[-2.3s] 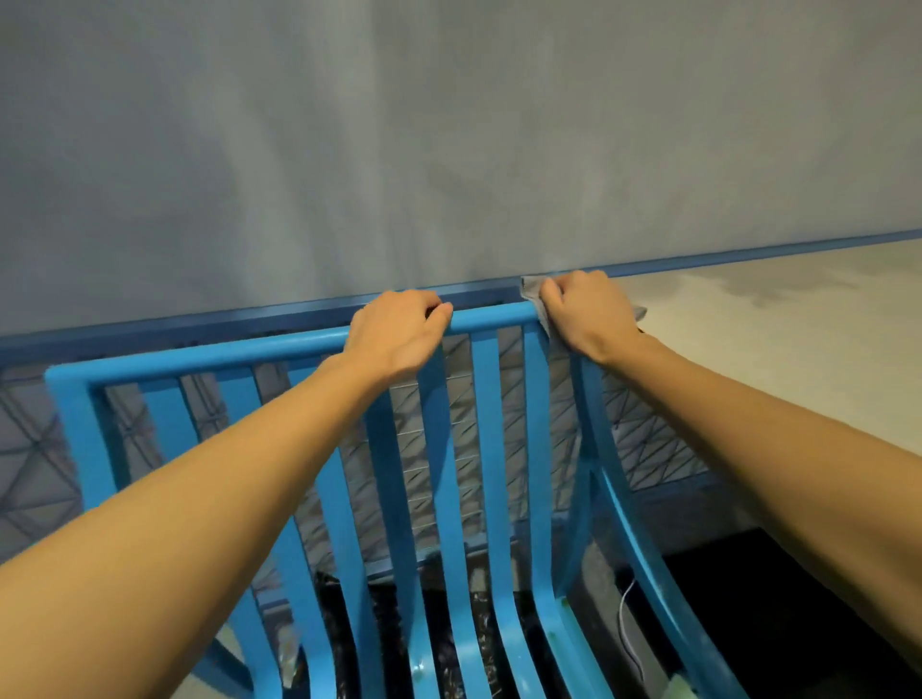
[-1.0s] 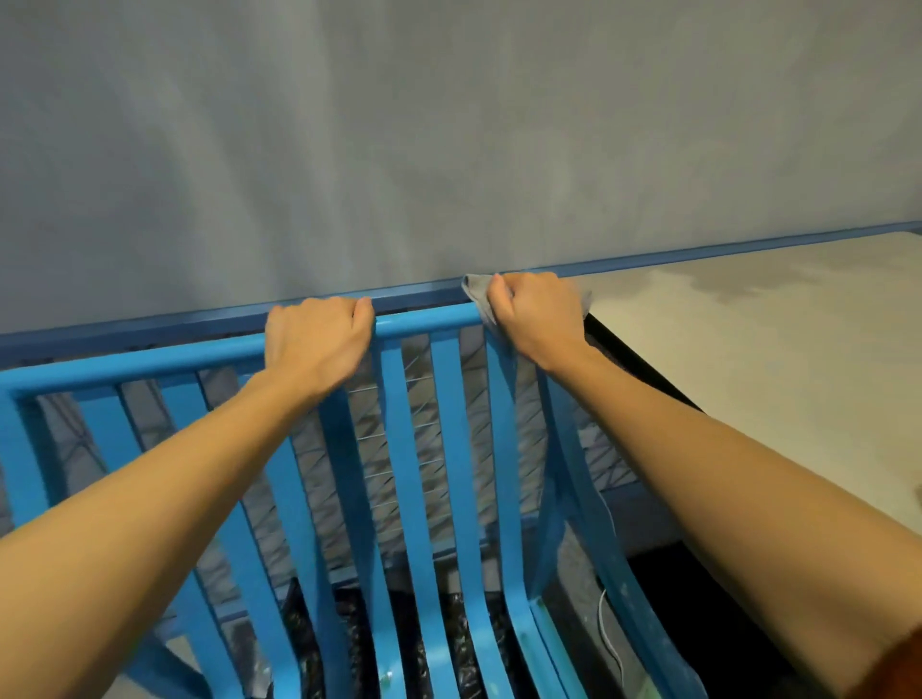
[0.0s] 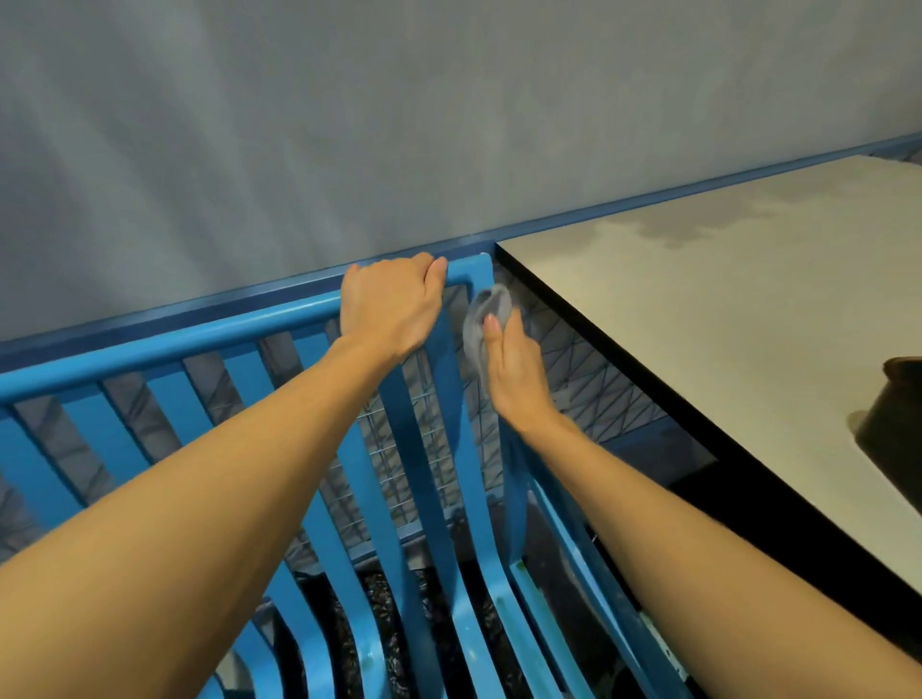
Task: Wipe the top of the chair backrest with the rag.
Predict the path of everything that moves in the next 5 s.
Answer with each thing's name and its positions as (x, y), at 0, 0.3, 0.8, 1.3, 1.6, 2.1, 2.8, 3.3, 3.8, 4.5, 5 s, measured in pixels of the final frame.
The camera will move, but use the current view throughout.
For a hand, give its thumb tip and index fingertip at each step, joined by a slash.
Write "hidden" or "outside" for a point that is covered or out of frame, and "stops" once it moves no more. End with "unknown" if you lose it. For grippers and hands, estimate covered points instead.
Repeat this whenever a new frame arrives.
gray rag: (484, 320) (486, 327) (490, 343) (462, 248) (462, 264) (490, 348) (480, 306) (497, 378) (509, 408) (493, 356) (508, 405)
left hand: (438, 252)/(424, 288) (442, 252)/(427, 286) (451, 254)/(427, 287) (442, 251)/(428, 289) (441, 251)/(426, 288) (441, 256)/(425, 289) (448, 257)/(430, 280) (464, 266)/(427, 282) (466, 267)/(428, 284) (464, 269)/(427, 281) (460, 273)/(426, 270)
right hand: (491, 315)/(485, 321) (492, 308)/(487, 320) (499, 327)/(487, 331) (472, 223)/(466, 259) (476, 242)/(465, 268) (500, 327)/(487, 345) (493, 285)/(475, 304) (505, 361)/(497, 380) (512, 390)/(507, 401) (499, 339)/(493, 355) (511, 392)/(511, 411)

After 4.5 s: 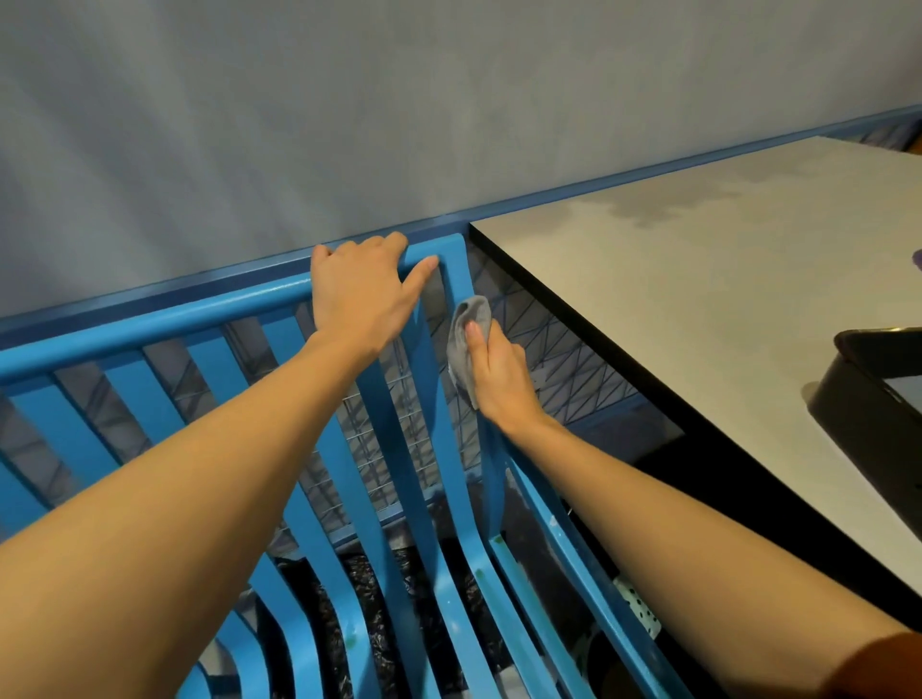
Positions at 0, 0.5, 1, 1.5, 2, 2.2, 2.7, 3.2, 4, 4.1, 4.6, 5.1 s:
gray rag: (467, 339) (482, 387) (494, 428) (510, 456) (533, 509) (545, 527) (569, 571) (538, 522) (632, 678) outside outside (644, 674)
left hand: (435, 251)/(398, 264) (431, 255)/(397, 252) (435, 277)/(401, 225) (451, 436)/(506, 372) (474, 505)/(522, 430) (480, 527)/(527, 447) (482, 544)/(537, 466) (484, 535)/(539, 449) (526, 573)/(561, 488) (525, 577)/(562, 494) (526, 578)/(564, 500) (526, 585)/(564, 501)
right hand: (472, 322)/(467, 338) (485, 374)/(485, 393) (501, 415)/(503, 433) (509, 434)/(499, 463) (526, 477)/(510, 490) (529, 494)/(517, 506) (556, 535)/(544, 568) (528, 479)/(514, 494) (616, 627)/(592, 646) (631, 654)/(606, 676) outside (631, 641)/(629, 677)

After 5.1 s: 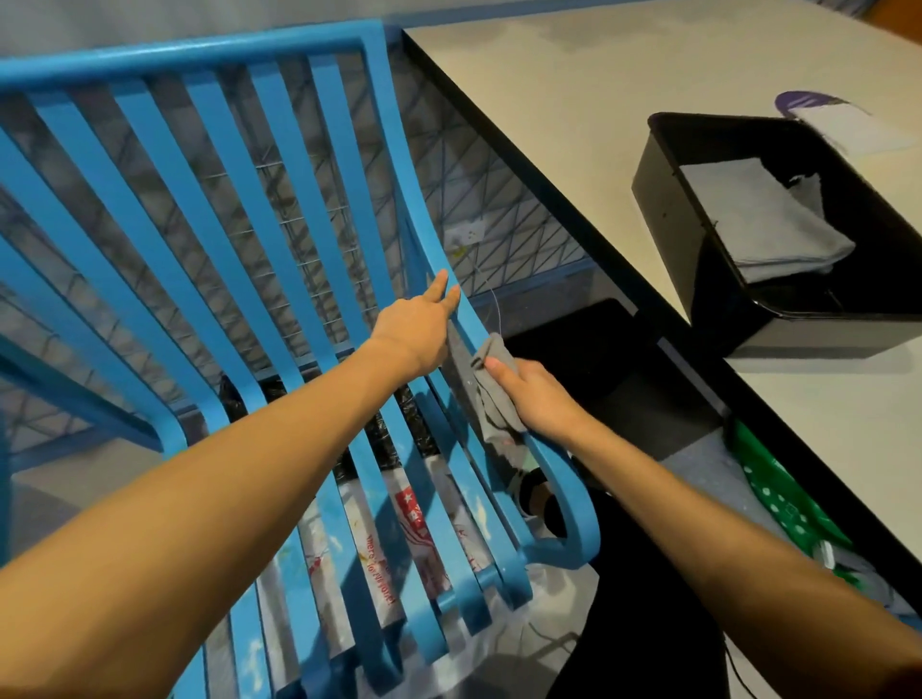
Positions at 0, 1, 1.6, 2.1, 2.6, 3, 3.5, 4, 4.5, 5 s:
gray rag: (496, 382) (543, 462) (487, 368) (460, 317) (522, 425) (542, 453) (476, 347) (458, 305) (507, 403) (518, 420)
right hand: (486, 356)/(488, 391) (535, 452)/(538, 443) (482, 372)/(506, 364) (453, 323)/(476, 314) (516, 429)/(532, 419) (527, 459)/(546, 440) (473, 355)/(497, 346) (453, 316)/(471, 308) (502, 414)/(524, 401) (509, 424)/(529, 415)

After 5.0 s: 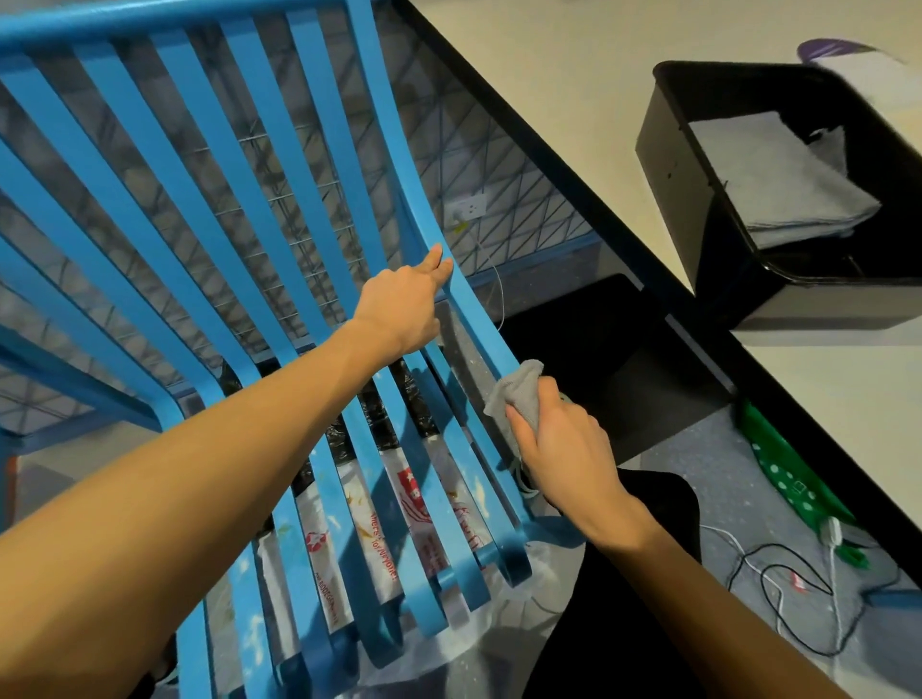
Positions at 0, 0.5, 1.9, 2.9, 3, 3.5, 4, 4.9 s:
gray rag: (516, 399) (456, 284) (456, 289) (551, 443) (543, 438) (467, 296) (467, 314) (489, 349)
left hand: (419, 307)/(451, 249) (427, 306)/(451, 251) (429, 311)/(449, 253) (415, 314)/(450, 254) (416, 312)/(451, 254) (428, 312)/(453, 253) (428, 312)/(450, 252) (414, 297)/(421, 220)
right hand: (507, 404)/(528, 395) (454, 297)/(471, 286) (453, 297)/(472, 291) (532, 449)/(545, 432) (524, 438)/(545, 422) (459, 309)/(483, 303) (465, 324)/(490, 313) (479, 322)/(477, 343)

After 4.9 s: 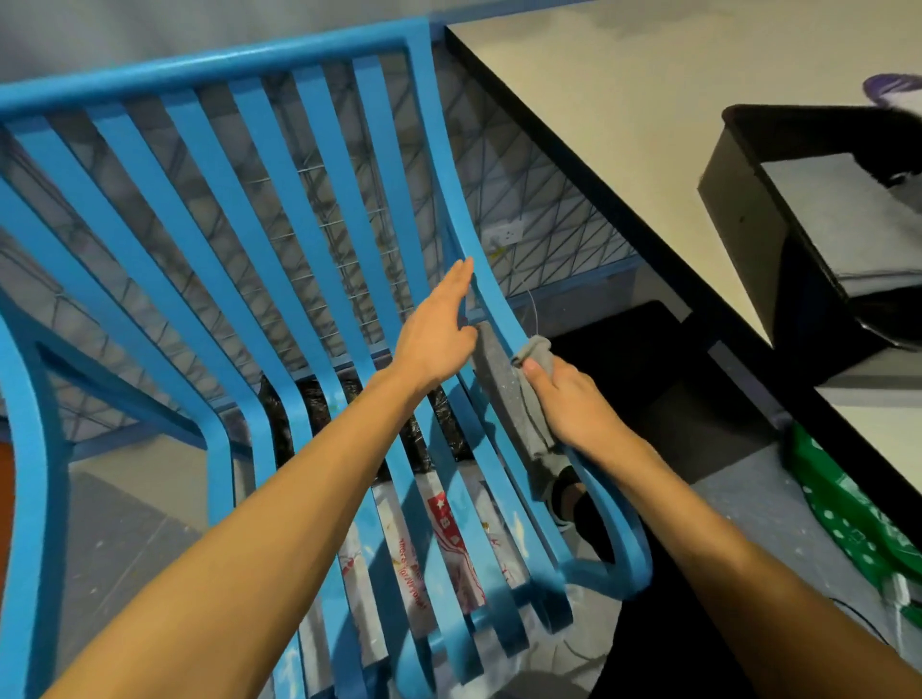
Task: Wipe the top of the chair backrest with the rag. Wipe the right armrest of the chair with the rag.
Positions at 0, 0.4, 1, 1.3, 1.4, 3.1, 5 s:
gray rag: (534, 382) (471, 244) (505, 324) (441, 435) (367, 494) (226, 456) (229, 564)
left hand: (461, 328)/(471, 253) (431, 347)/(448, 319) (394, 447)/(414, 430) (389, 503)/(404, 482) (315, 530)/(328, 503) (213, 450)/(206, 455) (218, 553)/(207, 555)
right hand: (527, 355)/(521, 375) (467, 238)/(477, 254) (503, 336)/(509, 307) (444, 422)/(420, 428) (376, 466)/(354, 488) (225, 460)/(211, 450) (206, 484)/(221, 468)

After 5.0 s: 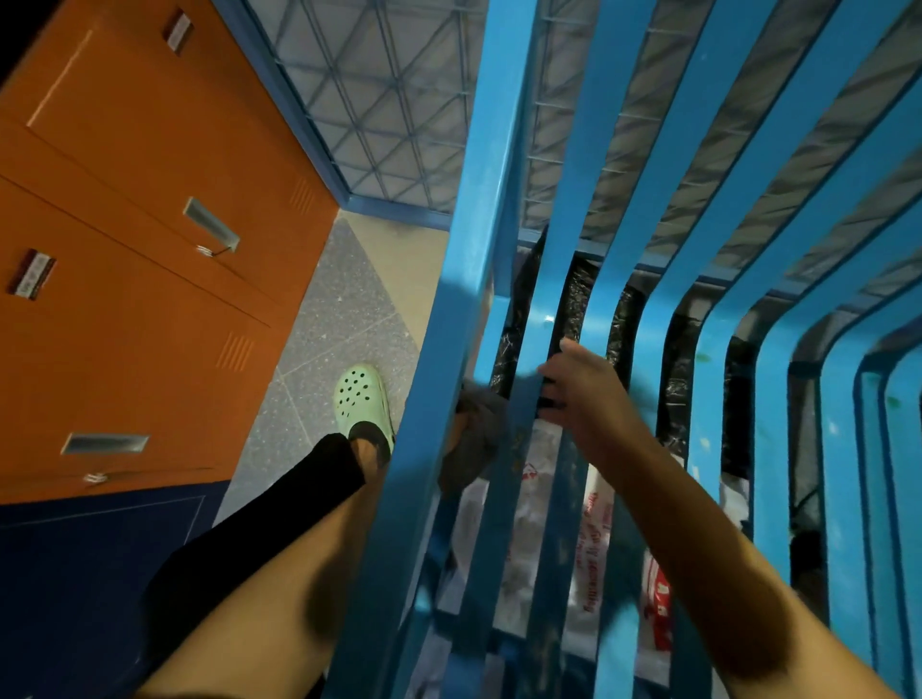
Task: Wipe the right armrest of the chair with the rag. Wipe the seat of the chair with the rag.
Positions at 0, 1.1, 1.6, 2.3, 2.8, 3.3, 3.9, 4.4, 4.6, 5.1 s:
gray rag: (477, 437) hidden hidden outside (541, 683) outside outside (495, 628) (498, 617) (516, 482)
right hand: (537, 370)/(544, 350) (539, 448)/(554, 399) (487, 574)/(472, 559) outside/(365, 673) (586, 676)/(562, 632) outside outside outside/(467, 630) outside/(512, 633) (590, 658)/(577, 605)

